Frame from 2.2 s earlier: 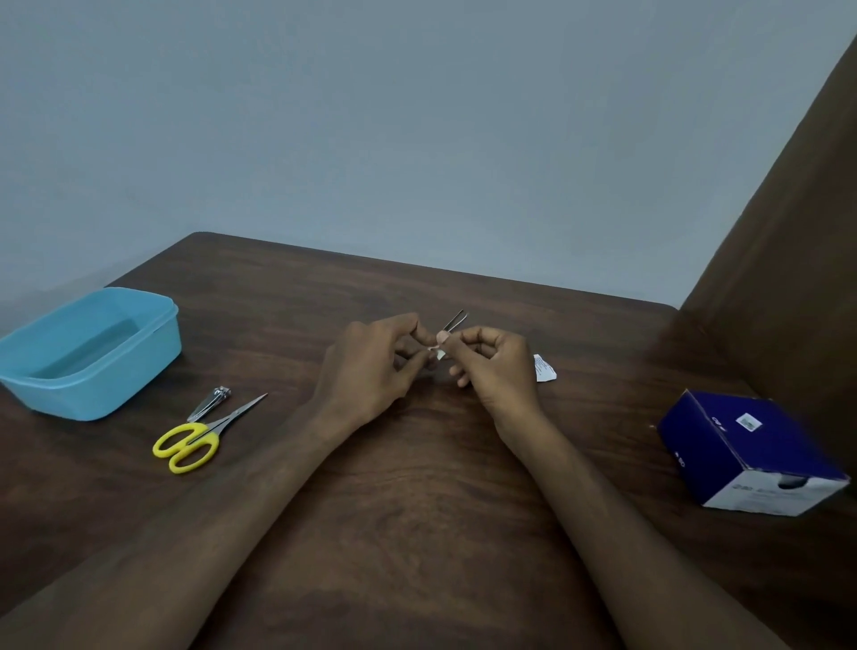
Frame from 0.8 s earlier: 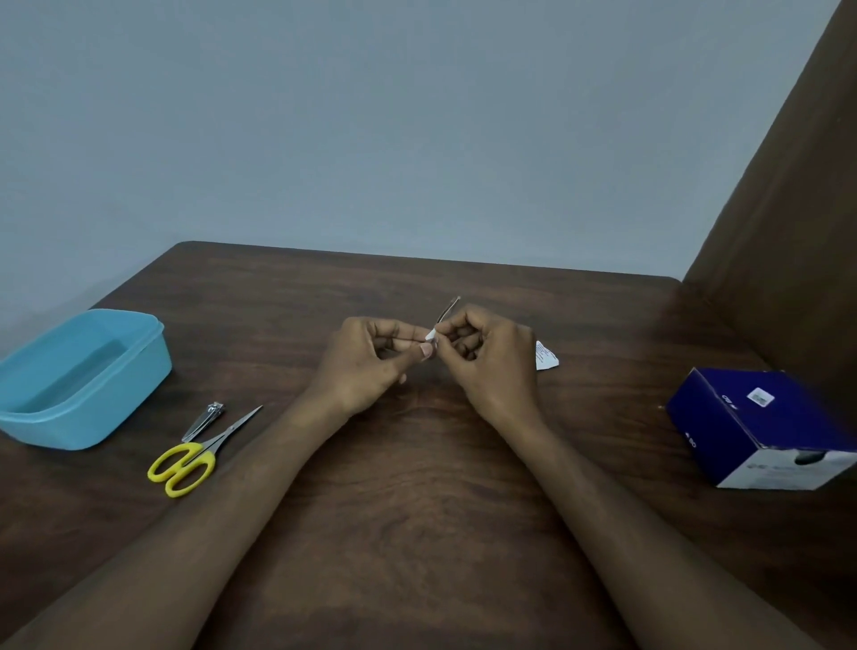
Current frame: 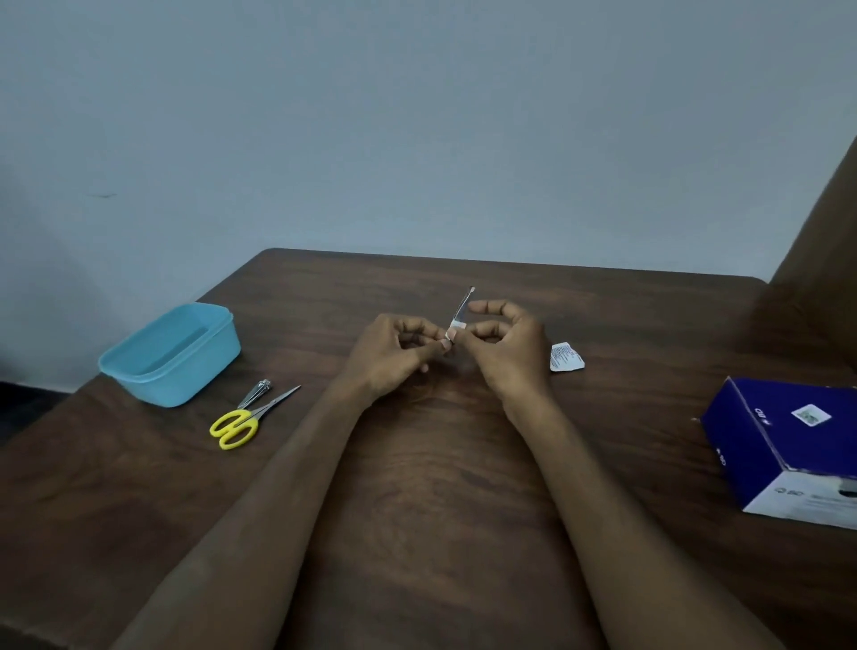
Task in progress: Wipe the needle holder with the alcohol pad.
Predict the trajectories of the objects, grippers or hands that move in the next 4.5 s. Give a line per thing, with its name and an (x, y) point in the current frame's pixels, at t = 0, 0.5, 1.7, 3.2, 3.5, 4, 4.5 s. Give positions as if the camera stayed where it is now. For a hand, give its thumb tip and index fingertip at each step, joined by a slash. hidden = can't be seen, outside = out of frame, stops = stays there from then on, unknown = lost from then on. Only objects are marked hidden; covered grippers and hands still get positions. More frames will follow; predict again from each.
metal tweezers: (459, 312) (468, 311) (455, 292) (461, 300) (469, 298) (482, 309) (474, 297)
small white alcohol pad: (458, 326) (470, 313) (482, 303) (480, 302) (477, 292) (502, 288) (479, 287)
left hand: (447, 343)/(449, 346) (448, 338)/(445, 342) (441, 319)/(444, 338) (434, 300)/(434, 335) (443, 299)/(438, 333) (460, 320)/(463, 335) (454, 313)/(462, 328)
right hand: (448, 330)/(469, 311) (464, 315)/(482, 309) (483, 305)/(488, 301) (483, 300)/(488, 305) (483, 302)/(479, 292) (497, 300)/(505, 291) (479, 300)/(487, 282)

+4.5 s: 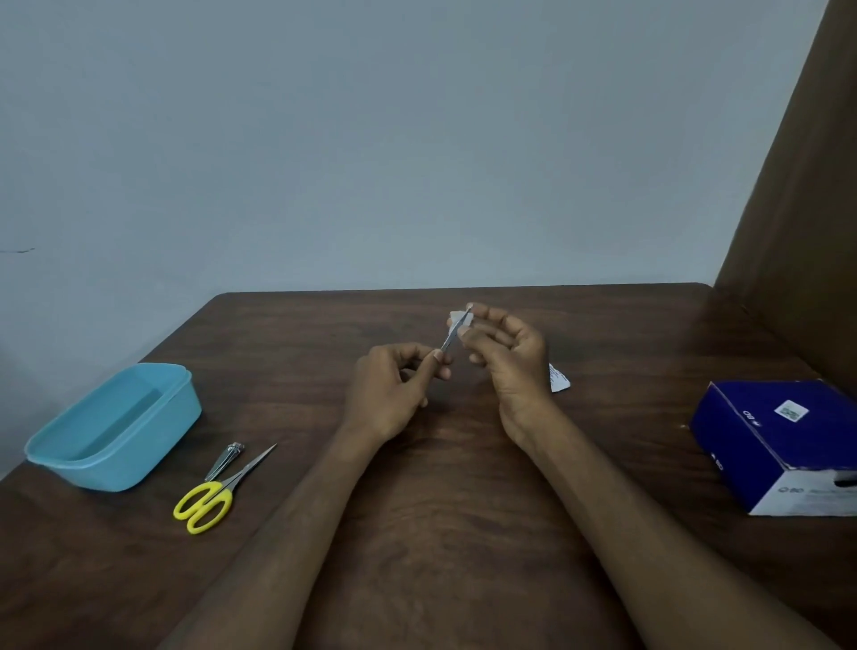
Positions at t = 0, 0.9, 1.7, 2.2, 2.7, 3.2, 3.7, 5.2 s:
metal tweezers: (455, 330) (451, 318) (425, 344) (429, 352) (399, 340) (430, 348) (418, 345) (441, 346)
small white alcohol pad: (459, 319) (447, 341) (471, 343) (432, 391) (420, 394) (461, 348) (443, 362) (459, 356)
left hand: (437, 347)/(446, 362) (450, 350)/(444, 368) (402, 325)/(406, 329) (421, 338)/(420, 341) (378, 319)/(380, 326) (426, 334)/(427, 336) (415, 328)/(415, 332) (423, 324)/(415, 314)
right hand: (461, 332)/(467, 313) (451, 333)/(454, 334) (479, 334)/(477, 335) (438, 359)/(432, 349) (427, 388)/(429, 384) (472, 354)/(468, 347) (458, 369)/(440, 353) (445, 361)/(457, 360)

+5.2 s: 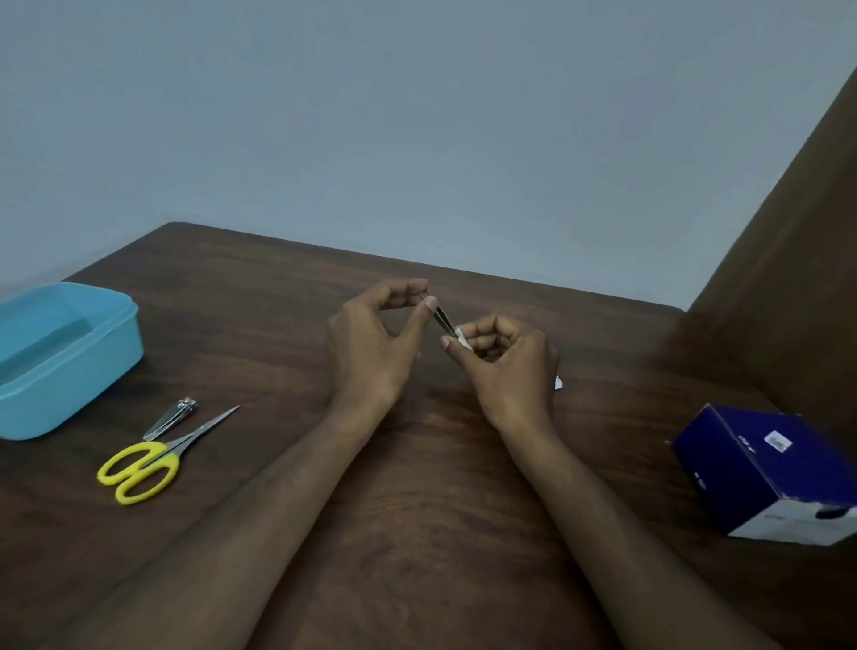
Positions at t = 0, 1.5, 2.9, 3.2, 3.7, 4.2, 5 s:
metal tweezers: (446, 323) (456, 339) (468, 314) (468, 309) (456, 305) (465, 299) (459, 304)
small white alcohol pad: (462, 338) (473, 317) (468, 322) (466, 321) (463, 322) (457, 307) (453, 320)
left hand: (431, 296)/(422, 283) (445, 313)/(438, 318) (435, 344)/(451, 322) (462, 337)/(458, 321) (452, 333)/(448, 327) (457, 329)/(444, 312) (459, 328)/(438, 321)
right hand: (443, 340)/(459, 341) (473, 313)/(478, 317) (460, 323)/(465, 331) (459, 324)/(463, 330) (463, 326)/(459, 318) (465, 317)/(467, 314) (454, 323)/(460, 328)

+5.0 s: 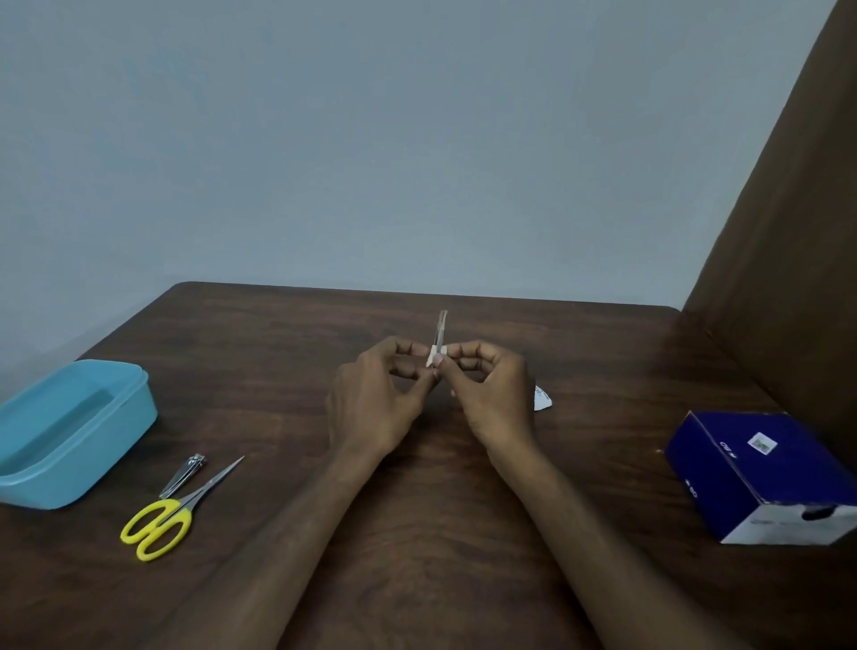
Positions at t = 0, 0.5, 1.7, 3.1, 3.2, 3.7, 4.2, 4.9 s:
metal tweezers: (439, 338) (438, 339) (456, 355) (455, 335) (446, 329) (454, 331) (465, 345) (455, 340)
small white alcohol pad: (435, 354) (435, 354) (482, 327) (453, 332) (438, 346) (504, 320) (488, 322) (459, 343)
left hand: (442, 361)/(422, 356) (441, 368)/(425, 356) (438, 374)/(426, 373) (429, 350)/(429, 374) (424, 346)/(425, 371) (431, 351)/(429, 373) (440, 363)/(438, 380) (440, 367)/(432, 382)
right hand: (437, 356)/(443, 360) (446, 358)/(443, 359) (477, 329)/(479, 337) (455, 349)/(460, 331) (442, 356)/(447, 341) (497, 328)/(508, 315) (480, 328)/(491, 322) (457, 347)/(457, 343)

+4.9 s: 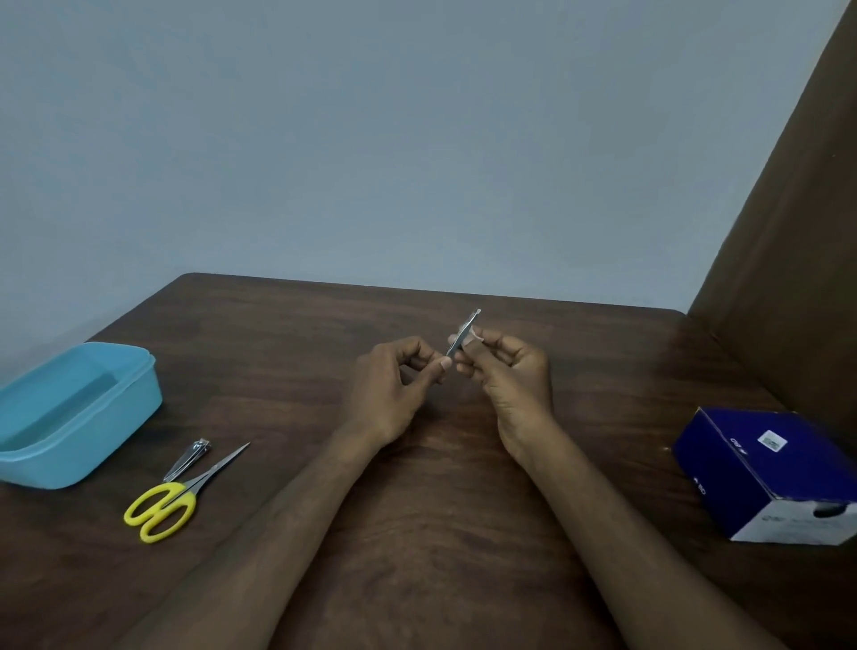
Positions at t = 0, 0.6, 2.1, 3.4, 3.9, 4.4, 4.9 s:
metal tweezers: (463, 332) (462, 335) (464, 346) hidden (430, 335) (420, 335) (428, 349)
small white alcohol pad: (467, 336) (462, 325) (480, 323) hidden (437, 361) (433, 357) (429, 355)
left hand: (447, 359)/(440, 374) (447, 363)/(440, 375) (455, 368)/(437, 383) (442, 334)/(443, 325) (421, 320)/(422, 327) (402, 307)/(406, 325) (415, 315)/(419, 336)
right hand: (465, 340)/(465, 336) (470, 337)/(477, 332) (478, 332)/(490, 325) (448, 343)/(437, 359) (440, 353)/(439, 346) (433, 366)/(440, 356) (433, 360)/(431, 355)

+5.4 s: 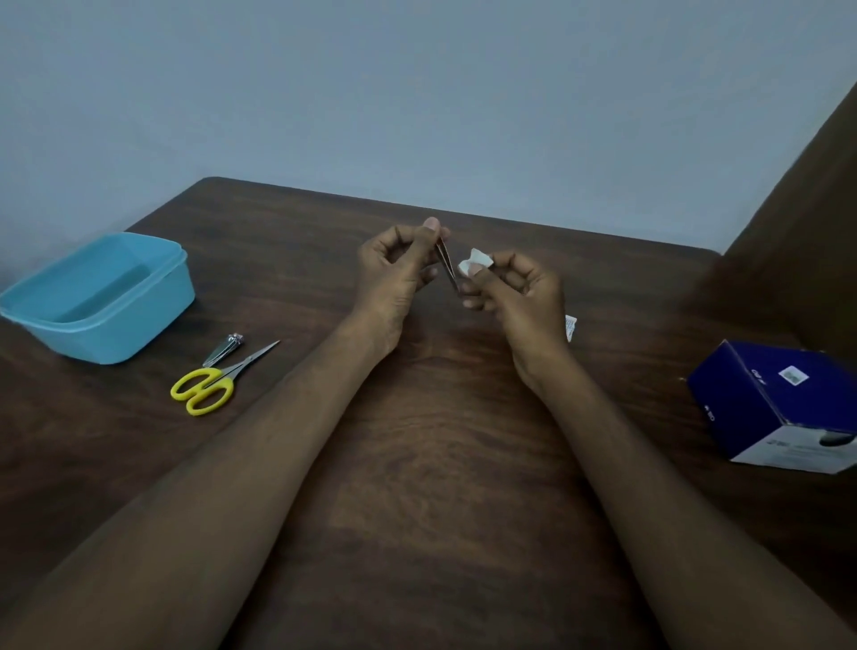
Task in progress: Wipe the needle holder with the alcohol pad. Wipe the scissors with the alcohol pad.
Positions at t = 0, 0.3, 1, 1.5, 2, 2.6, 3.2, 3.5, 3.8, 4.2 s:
metal tweezers: (446, 263) (438, 263) (427, 249) (245, 242) (72, 255) hidden hidden hidden hidden hidden
small white alcohol pad: (475, 261) (453, 282) (489, 274) (400, 296) (306, 315) (301, 316) (310, 308) (351, 294) (440, 279) (460, 276)
metal nail clipper: (224, 350) (224, 350) (224, 350) (224, 350) (224, 350) (224, 350) (238, 339) (300, 293) (406, 276) (433, 269)
left hand: (437, 224)/(437, 244) (437, 228)/(428, 240) (429, 263)/(421, 263) (237, 268)/(227, 263) (50, 273)/(27, 263) (128, 230)/(119, 238) (231, 332)/(204, 318) (301, 308)/(302, 301) (401, 284)/(405, 271) (430, 272)/(432, 262)
right hand: (469, 268)/(476, 266) (443, 291)/(451, 285) (476, 281)/(478, 289) (394, 301)/(400, 326) (296, 318)/(312, 347) (295, 319)/(307, 349) (302, 313)/(311, 344) (343, 297)/(339, 312) (436, 282)/(447, 286) (472, 279)/(463, 264)

